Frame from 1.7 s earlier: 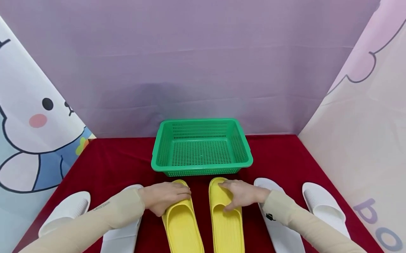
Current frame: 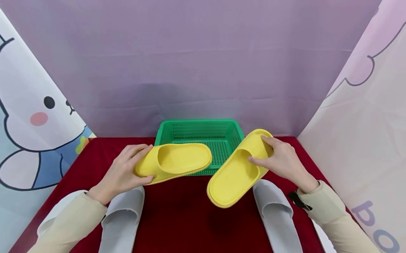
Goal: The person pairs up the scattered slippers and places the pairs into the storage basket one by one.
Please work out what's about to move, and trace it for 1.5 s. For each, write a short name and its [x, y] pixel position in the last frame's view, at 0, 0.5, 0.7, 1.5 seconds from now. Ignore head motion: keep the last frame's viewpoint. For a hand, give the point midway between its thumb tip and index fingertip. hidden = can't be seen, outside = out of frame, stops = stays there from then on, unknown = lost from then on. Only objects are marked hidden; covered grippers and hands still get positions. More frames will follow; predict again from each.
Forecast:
yellow slipper: [240, 169] [236, 154] [235, 151] [221, 144]
left hand: [153, 162] [156, 158] [159, 158] [170, 155]
right hand: [255, 148] [254, 138] [253, 137] [238, 135]

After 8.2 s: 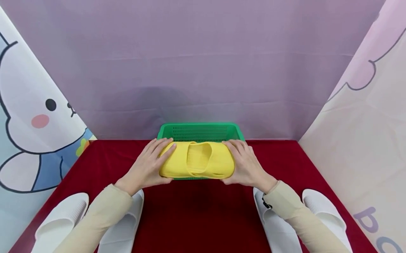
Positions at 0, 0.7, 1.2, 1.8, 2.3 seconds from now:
yellow slipper: [185, 160] [192, 148] [197, 147] [193, 133] [192, 137]
yellow slipper: [206, 160] [217, 152] [222, 150] [213, 134] [210, 136]
left hand: [173, 163] [154, 158] stops
right hand: [221, 161] [232, 157] [237, 155] [227, 137] [221, 137]

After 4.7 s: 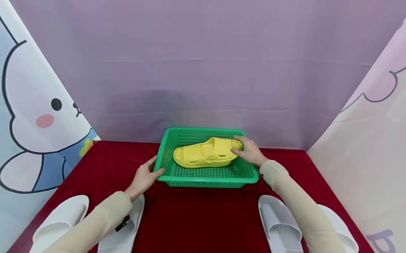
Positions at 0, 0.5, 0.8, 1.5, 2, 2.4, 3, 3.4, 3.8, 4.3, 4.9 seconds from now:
light gray ribbed slipper: [125, 232] [125, 232] [125, 232] [125, 232] [125, 232] [120, 229] [123, 229] [125, 232] [125, 232] [131, 228] [148, 217]
light gray ribbed slipper: [281, 229] [281, 229] [281, 229] [281, 229] [281, 229] [282, 232] [282, 232] [282, 232] [282, 232] [284, 228] [280, 216]
left hand: [158, 161] [156, 160] [151, 167] [125, 201] [121, 213] [127, 218] [125, 220] [128, 223] [127, 223] [128, 216] [131, 205]
right hand: [231, 143] [237, 149] [245, 162] [264, 202] [273, 216] [275, 217] [276, 217] [275, 217] [275, 217] [278, 209] [282, 190]

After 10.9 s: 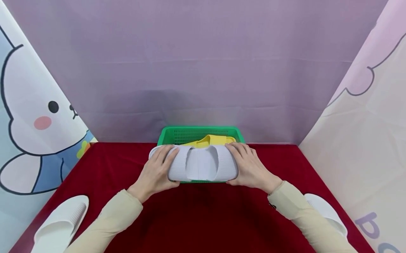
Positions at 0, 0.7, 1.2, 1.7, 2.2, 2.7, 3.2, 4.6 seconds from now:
light gray ribbed slipper: [181, 163] [186, 166] [186, 166] [187, 166] [187, 166] [195, 155] [199, 154] [198, 152]
light gray ribbed slipper: [209, 163] [209, 165] [206, 166] [206, 166] [206, 167] [217, 159] [220, 158] [217, 153]
left hand: [177, 165] [182, 168] [182, 167] [183, 168] [185, 167] [174, 166] [156, 159] [156, 159]
right hand: [225, 164] [218, 166] [215, 167] [213, 169] [214, 168] [224, 161] [228, 160] [223, 154]

